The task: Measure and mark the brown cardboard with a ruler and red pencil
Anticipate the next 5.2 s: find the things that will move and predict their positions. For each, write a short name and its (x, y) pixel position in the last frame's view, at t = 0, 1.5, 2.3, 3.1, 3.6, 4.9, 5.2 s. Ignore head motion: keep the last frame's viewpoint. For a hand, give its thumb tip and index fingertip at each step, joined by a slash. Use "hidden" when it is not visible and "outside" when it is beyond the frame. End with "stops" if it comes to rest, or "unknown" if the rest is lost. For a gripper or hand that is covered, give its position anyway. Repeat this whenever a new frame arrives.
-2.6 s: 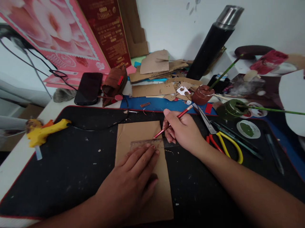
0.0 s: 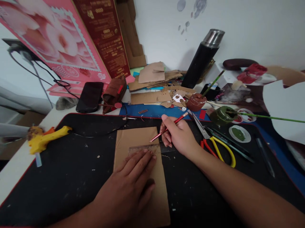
red pencil: (169, 127) (168, 128) (168, 128) (168, 128) (164, 129) (149, 139) (149, 139)
left hand: (150, 180)/(157, 159) (149, 178)/(157, 158) (150, 179)/(157, 158) (150, 179)/(157, 158) (150, 179)/(158, 159) (157, 183)/(158, 157) (156, 182)/(158, 156)
right hand: (158, 113)/(162, 130) (158, 114)/(161, 133) (158, 114)/(161, 132) (157, 115)/(160, 133) (156, 115)/(155, 133) (139, 132)/(139, 144) (139, 132)/(140, 146)

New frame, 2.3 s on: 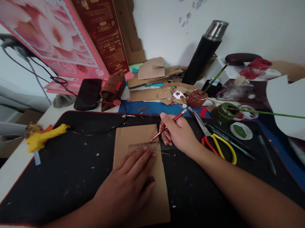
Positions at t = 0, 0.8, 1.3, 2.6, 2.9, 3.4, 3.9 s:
red pencil: (168, 125) (168, 126) (164, 126) (149, 137) stops
left hand: (150, 176)/(157, 156) (150, 176)/(157, 156) (150, 177)/(158, 156) (157, 180)/(158, 154) (156, 179)/(158, 154) stops
right hand: (158, 111)/(161, 129) (157, 111)/(160, 130) (155, 112)/(155, 131) (138, 129)/(139, 142) stops

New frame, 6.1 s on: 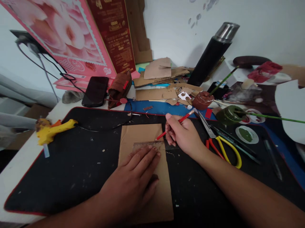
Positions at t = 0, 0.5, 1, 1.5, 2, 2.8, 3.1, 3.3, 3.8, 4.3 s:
right hand: (163, 112)/(167, 130) (162, 112)/(166, 130) (163, 112)/(166, 130) (163, 112)/(166, 130) (162, 112)/(166, 130) (163, 112)/(166, 131) (167, 110)/(168, 128) (170, 107)/(171, 126) (170, 107)/(170, 125) (168, 108)/(169, 125)

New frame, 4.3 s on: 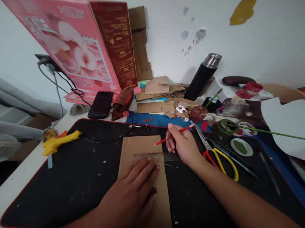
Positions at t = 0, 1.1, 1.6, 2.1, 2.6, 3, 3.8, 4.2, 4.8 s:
red pencil: (174, 135) (173, 136) (177, 133) (182, 131) (182, 130) (182, 129) (181, 128) stops
clear plastic ruler: (154, 158) (154, 158) (155, 157) (155, 151) (153, 142) (153, 142) (153, 140) stops
left hand: (151, 186)/(161, 168) (153, 186)/(160, 169) (149, 184)/(159, 170) (151, 181)/(159, 161) (151, 170)/(156, 150) (152, 169)/(156, 148) (155, 162)/(158, 144) stops
right hand: (166, 122)/(167, 137) (165, 123)/(166, 138) (170, 119)/(170, 135) (175, 116)/(174, 133) (175, 115)/(173, 132) (176, 114)/(174, 132) (174, 115)/(174, 131) (175, 115)/(173, 131) (175, 115)/(172, 130)

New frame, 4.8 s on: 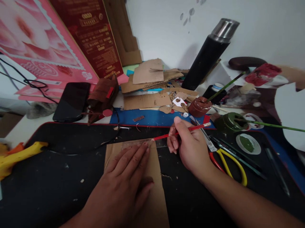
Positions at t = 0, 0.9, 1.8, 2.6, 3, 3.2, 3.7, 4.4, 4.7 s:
red pencil: (181, 132) (177, 131) (176, 130) (177, 132) (177, 133) (177, 133) (178, 134) (178, 126) (175, 129)
right hand: (173, 115)/(170, 134) (169, 114)/(167, 133) (167, 114)/(167, 134) (168, 116)/(166, 134) (168, 117)/(167, 136) (170, 116)/(167, 136) (168, 117)/(167, 137) (169, 108)/(167, 127) (167, 113)/(165, 132)

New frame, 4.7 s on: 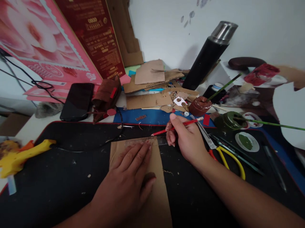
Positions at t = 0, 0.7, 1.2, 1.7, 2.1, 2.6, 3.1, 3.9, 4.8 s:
red pencil: (177, 127) (175, 126) (174, 124) (176, 126) (169, 132) (164, 112) (160, 119) (145, 129) (144, 129)
left hand: (151, 172)/(154, 148) (157, 174)/(154, 149) (155, 173)/(154, 149) (155, 173)/(155, 149) (157, 175)/(154, 150) (155, 173)/(154, 149) (157, 174)/(154, 148) stops
right hand: (169, 112)/(167, 130) (167, 111)/(166, 128) (166, 110)/(165, 127) (168, 110)/(167, 128) (158, 115)/(159, 135) (157, 94)/(156, 116) (152, 102)/(151, 122) (132, 117)/(136, 134) (131, 118)/(136, 134)

